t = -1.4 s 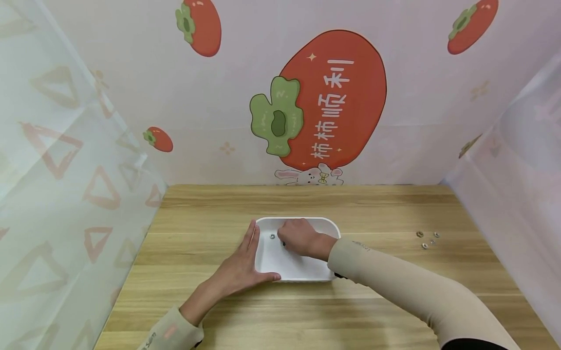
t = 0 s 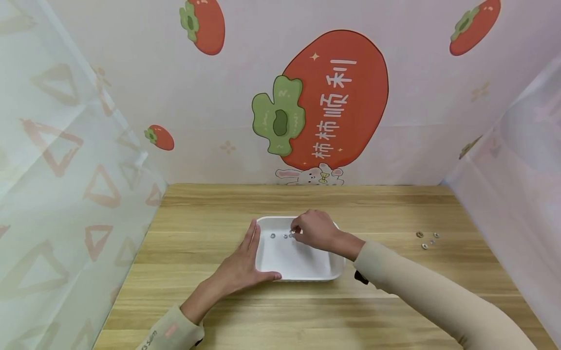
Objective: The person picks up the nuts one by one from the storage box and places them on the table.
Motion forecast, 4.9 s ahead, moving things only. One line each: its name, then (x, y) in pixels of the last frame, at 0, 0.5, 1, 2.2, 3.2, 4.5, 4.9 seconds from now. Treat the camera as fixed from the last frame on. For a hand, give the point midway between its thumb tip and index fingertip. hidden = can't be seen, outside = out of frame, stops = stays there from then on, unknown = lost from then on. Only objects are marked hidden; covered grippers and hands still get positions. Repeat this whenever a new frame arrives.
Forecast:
small silver nut: (292, 232) (297, 233) (306, 231) (346, 232) (379, 234) (413, 232) (419, 232)
right hand: (287, 236) (292, 237) (302, 236) (343, 235) (375, 237) (410, 234) (417, 235)

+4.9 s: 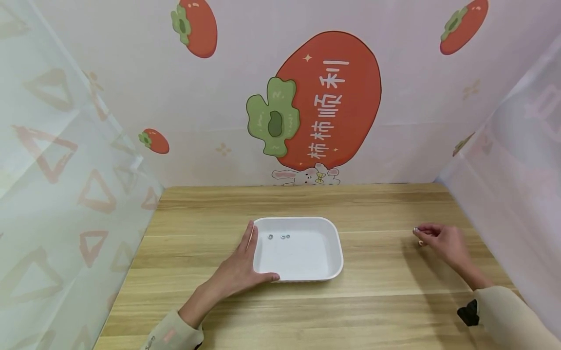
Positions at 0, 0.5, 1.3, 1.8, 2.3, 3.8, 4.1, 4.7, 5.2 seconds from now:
right hand: (413, 232) (412, 236) (410, 240) (412, 242) (397, 231) (302, 226) (292, 230) (284, 235) (283, 235)

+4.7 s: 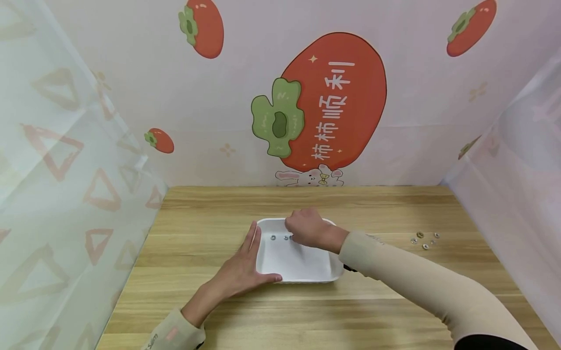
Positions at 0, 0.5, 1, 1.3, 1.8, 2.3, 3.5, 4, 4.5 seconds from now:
tiny silver nut: (291, 237) hidden hidden hidden hidden hidden (310, 228) (320, 223) (336, 226)
right hand: (287, 236) (286, 236) (286, 237) (285, 236) (285, 237) (287, 239) (307, 230) (317, 228) (331, 230)

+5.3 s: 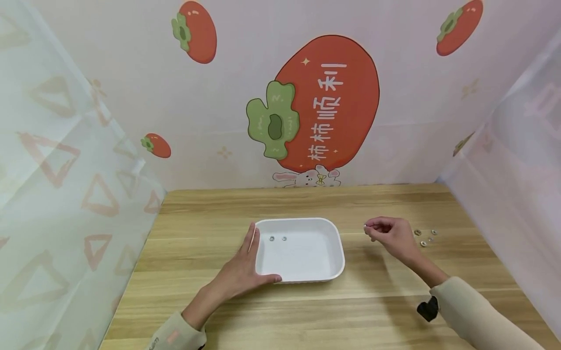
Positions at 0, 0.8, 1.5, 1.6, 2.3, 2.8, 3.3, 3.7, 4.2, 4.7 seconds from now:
tiny silver nut: (366, 227) (391, 226) (405, 231) (405, 233) hidden hidden hidden hidden hidden (400, 237)
right hand: (362, 229) (389, 229) (404, 233) (404, 234) (402, 242) (400, 241) (392, 232) (367, 226) (339, 224) (306, 231)

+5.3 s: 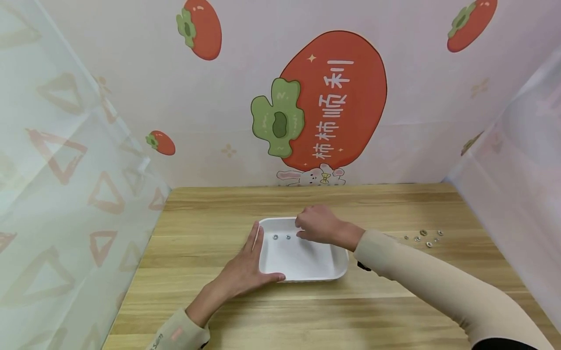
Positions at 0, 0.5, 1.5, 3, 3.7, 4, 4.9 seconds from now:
small silver nut: (288, 237) (288, 237) hidden (297, 234) (309, 227) (317, 227) (365, 215)
right hand: (293, 234) (289, 237) (283, 236) (293, 240) (306, 230) (314, 231) (362, 219)

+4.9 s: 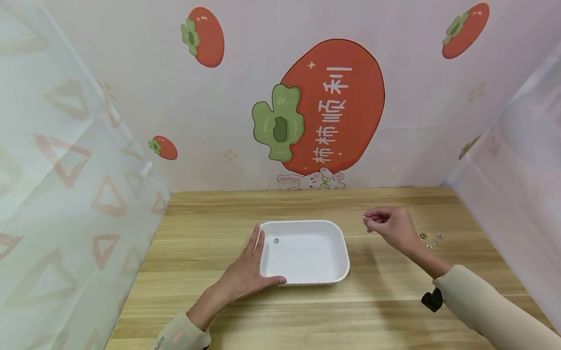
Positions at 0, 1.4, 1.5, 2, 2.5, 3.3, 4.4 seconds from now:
small silver nut: (365, 218) (410, 225) (410, 230) (411, 243) (411, 249) hidden hidden
right hand: (362, 221) (409, 229) (409, 233) (412, 247) (411, 252) (409, 251) (387, 238)

